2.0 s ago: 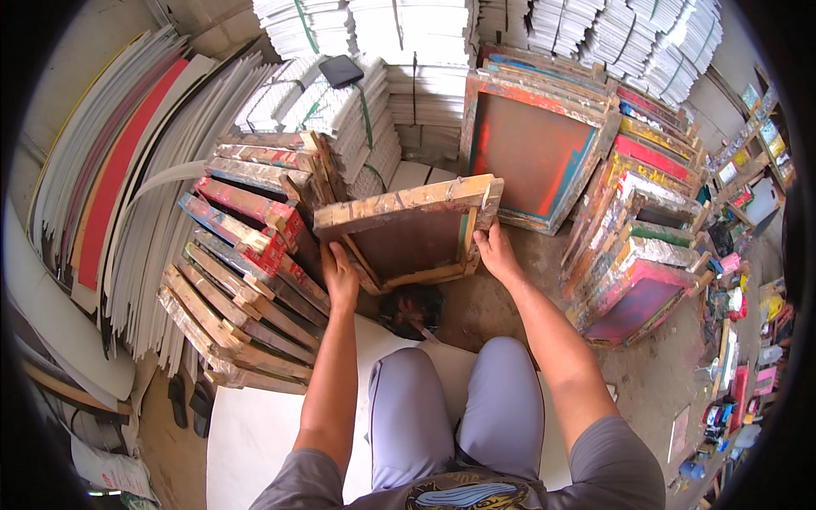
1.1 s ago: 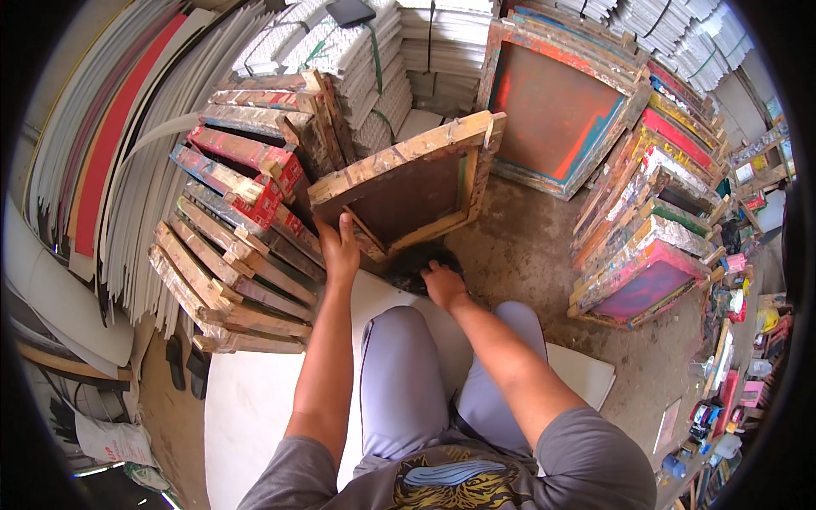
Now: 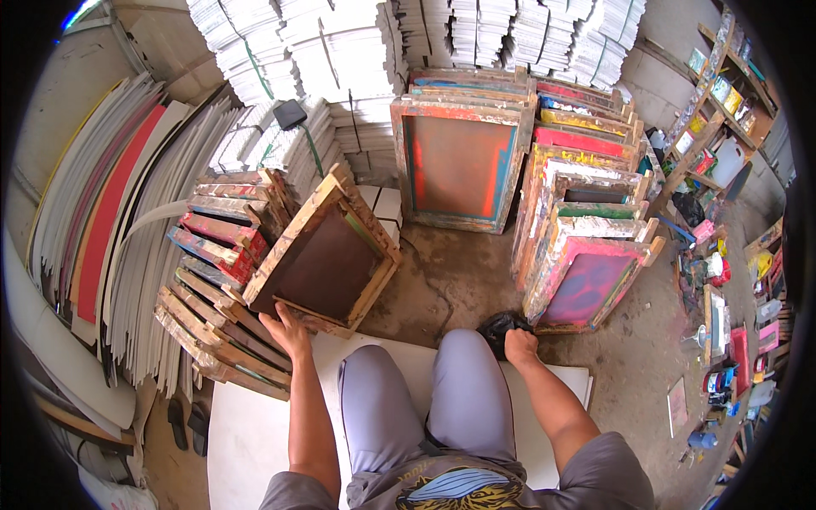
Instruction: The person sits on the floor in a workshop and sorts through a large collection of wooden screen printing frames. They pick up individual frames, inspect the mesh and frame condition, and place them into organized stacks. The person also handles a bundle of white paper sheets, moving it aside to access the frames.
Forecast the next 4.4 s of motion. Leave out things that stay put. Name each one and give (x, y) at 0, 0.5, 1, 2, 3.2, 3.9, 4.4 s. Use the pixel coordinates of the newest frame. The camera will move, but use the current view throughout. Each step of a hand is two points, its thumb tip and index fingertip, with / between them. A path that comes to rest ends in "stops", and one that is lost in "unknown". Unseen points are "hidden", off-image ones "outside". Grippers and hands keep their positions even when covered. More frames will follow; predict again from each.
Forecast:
wooden screen frame with dark brown mesh: (326, 264) (322, 286) (306, 281) (295, 281) stops
black plastic bag: (502, 331) (468, 294) (429, 291) (432, 304) stops
screen frame with orange-red mesh and blue edging: (458, 166) (458, 166) (458, 166) (458, 166) (444, 176) (428, 226) (513, 252)
left hand: (277, 302)/(269, 304) (276, 326)/(267, 326) (271, 316)/(259, 322) (387, 230)/(372, 224) (324, 151)/(319, 131) (274, 185)/(276, 158) (406, 230)/(377, 196)
right hand: (512, 339)/(512, 339) (478, 304)/(477, 301) (434, 295)/(434, 292) (484, 204)/(513, 194) (542, 181)/(557, 187) (575, 185)/(586, 185) (624, 248)/(623, 248)

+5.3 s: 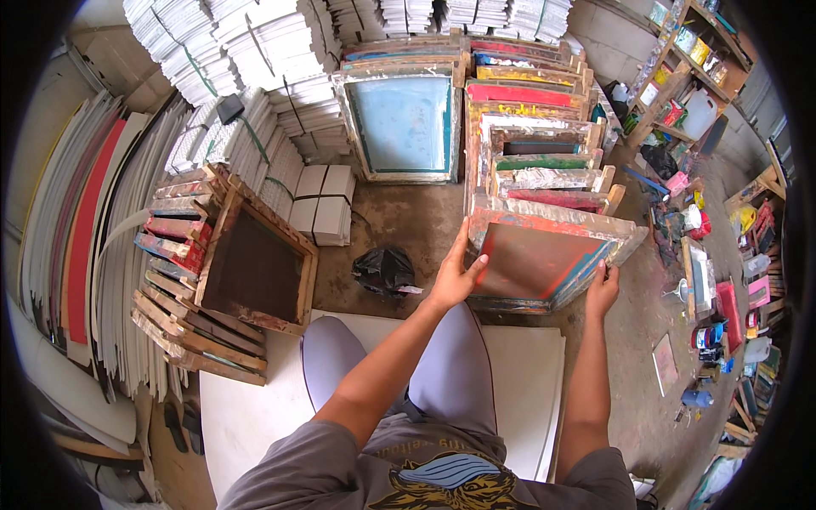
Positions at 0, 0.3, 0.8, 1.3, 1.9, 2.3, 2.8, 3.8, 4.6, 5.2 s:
screen frame with orange-red mesh and blue edging: (538, 261) (534, 244) (517, 249) stops
screen frame with pale blue mesh: (403, 124) (403, 124) (403, 124) (385, 112) (352, 94) (278, 78) (566, 273) (541, 272) (519, 255) (519, 255)
left hand: (485, 257)/(459, 217) (487, 249)/(458, 212) (414, 161)/(397, 152) (334, 105)/(325, 111) (273, 93)/(269, 89) (179, 62)/(174, 48) (446, 186)/(411, 131) (506, 264)/(472, 224) (395, 149)/(376, 141) (353, 98)/(340, 100)
right hand: (601, 261)/(605, 263) (590, 251)/(605, 243) (505, 139)/(517, 121) (454, 83)/(467, 72) (444, 56)/(457, 49) outside (705, 172)/(706, 157) (628, 233)/(632, 223) (487, 124)/(497, 101) (459, 68)/(473, 47)

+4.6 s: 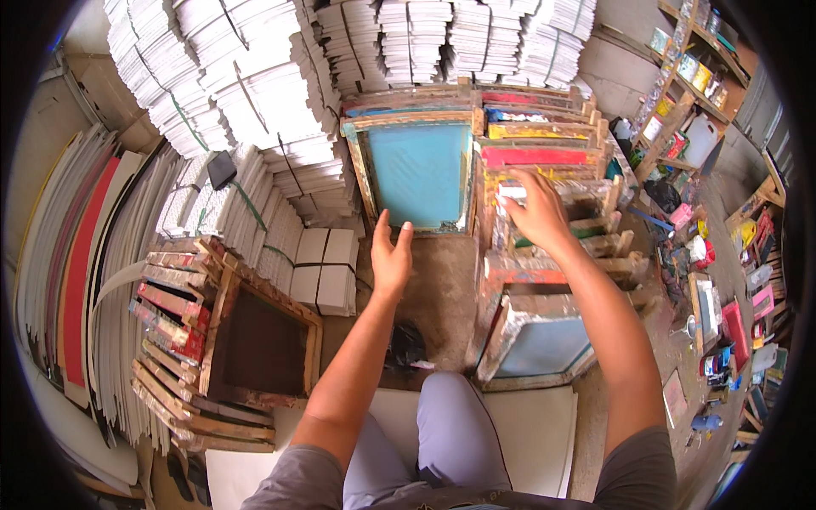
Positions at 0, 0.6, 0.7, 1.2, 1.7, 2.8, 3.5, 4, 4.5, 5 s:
wooden screen frame with dark brown mesh: (265, 339) (265, 339) (265, 339) (254, 343) (224, 364) outside hidden hidden hidden hidden
left hand: (404, 225)/(382, 213) (354, 160)/(339, 159) (355, 188)/(338, 182) (294, 405)/(295, 408) (216, 411)/(217, 392) (117, 449)/(156, 464) unknown
right hand: (504, 197)/(515, 170) (467, 124)/(482, 99) (440, 132)/(448, 109) (265, 295)/(265, 271) (263, 268)/(277, 252) (134, 350)/(247, 345) (228, 484)/(199, 255) (108, 479)/(35, 152) (130, 394)/(123, 152) (207, 377)/(205, 238)

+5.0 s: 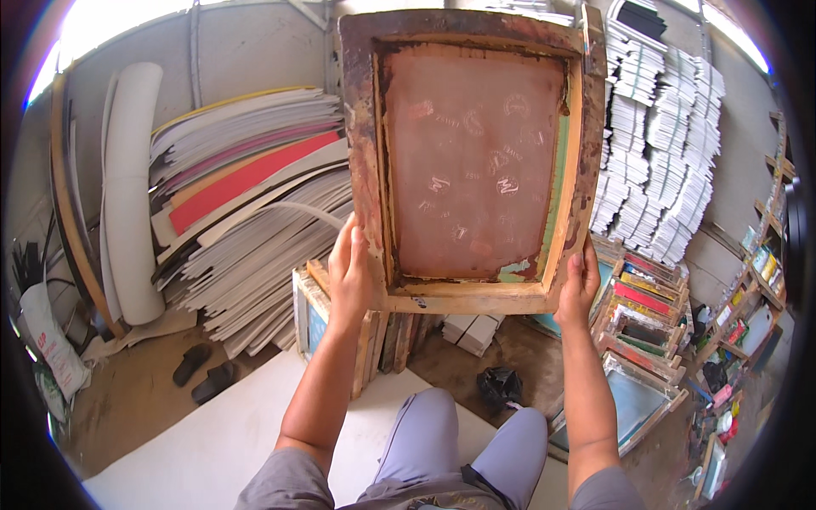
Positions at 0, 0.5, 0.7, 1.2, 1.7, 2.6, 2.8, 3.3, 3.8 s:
wooden screen frame with dark brown mesh: (469, 163) (341, 264) (319, 327) (305, 356) (312, 357) (334, 350) stops
left hand: (353, 228)/(368, 220) (240, 291)/(255, 295) (251, 320)/(261, 326) (272, 342)/(280, 346) (277, 338)/(281, 338) (425, 346)/(423, 343) (441, 344)/(434, 346) (455, 332)/(434, 335) (460, 330)/(437, 330)
right hand: (574, 253)/(582, 226) (427, 300)/(427, 269) (361, 364)/(372, 341) (322, 391)/(340, 382) (321, 401)/(340, 410) (433, 354)/(442, 353) (462, 350)/(473, 351) (484, 321)/(501, 316) (508, 299)/(510, 302)

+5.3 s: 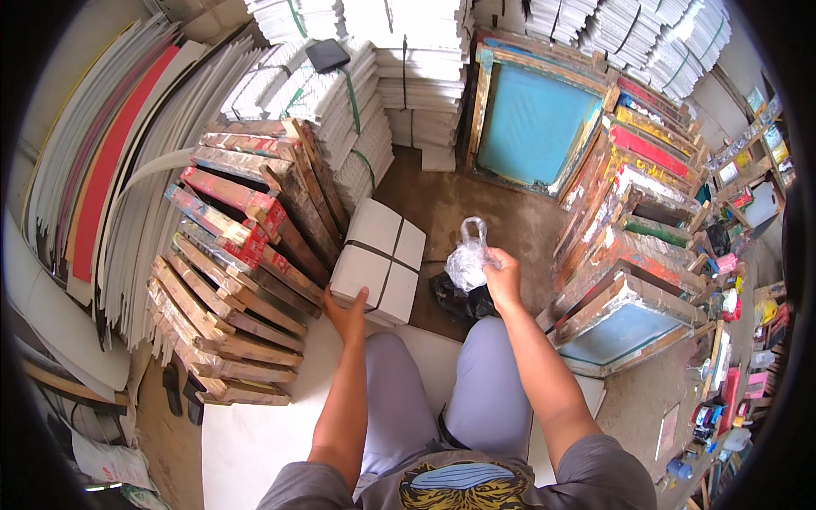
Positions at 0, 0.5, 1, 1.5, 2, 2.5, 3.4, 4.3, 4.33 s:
white paper bundle with crossed black straps: (385, 259) (399, 241) (429, 176) (477, 89) (482, 91) (443, 68) (222, 75) (252, 61) (252, 61)
small clear plastic bag: (469, 259) (447, 225) (459, 132) outside outside outside stops
left hand: (362, 289)/(329, 282) (364, 267)/(344, 258) (378, 211)/(362, 205) (409, 129)/(395, 125) (420, 126)/(404, 125) (378, 117)/(361, 118) (185, 105)/(187, 115) (196, 89)/(195, 121) (192, 89)/(189, 120)
right hand: (483, 268)/(479, 255) (456, 230)/(456, 220) (462, 162)/(464, 147) outside outside outside (325, 79)/(353, 53) (353, 93)/(380, 58) (353, 98)/(380, 63)

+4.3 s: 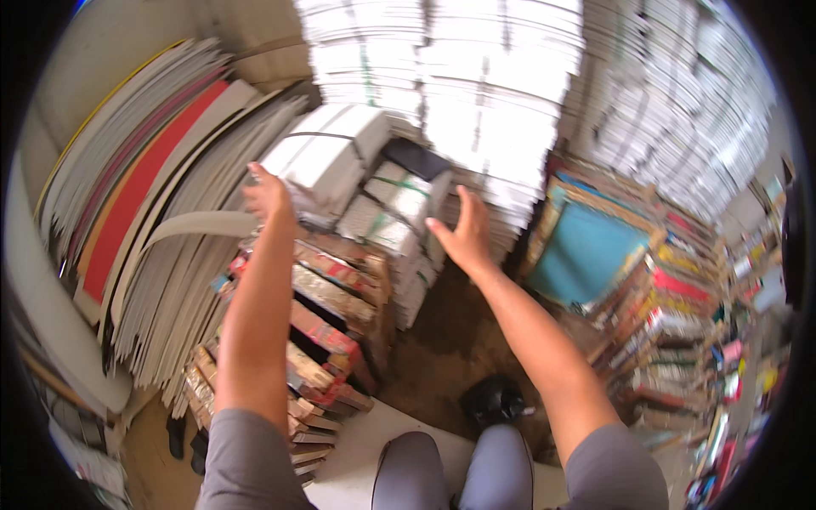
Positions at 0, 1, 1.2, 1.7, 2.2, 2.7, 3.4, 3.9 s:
screen frame with turquoise mesh: (585, 254) (578, 263) (570, 267) (566, 279) (601, 444) (548, 445) (539, 445) (589, 477)
left hand: (253, 161)/(244, 190) (494, 268)/(482, 261) (493, 281)/(480, 270) (434, 293)/(414, 264) (409, 447)/(411, 413) (384, 503)/(384, 480) (391, 500)/(408, 483) (434, 504)/(452, 494)
right hand: (432, 221)/(463, 188) (582, 223)/(590, 209) (575, 231)/(581, 214) (656, 182)/(642, 157) unknown

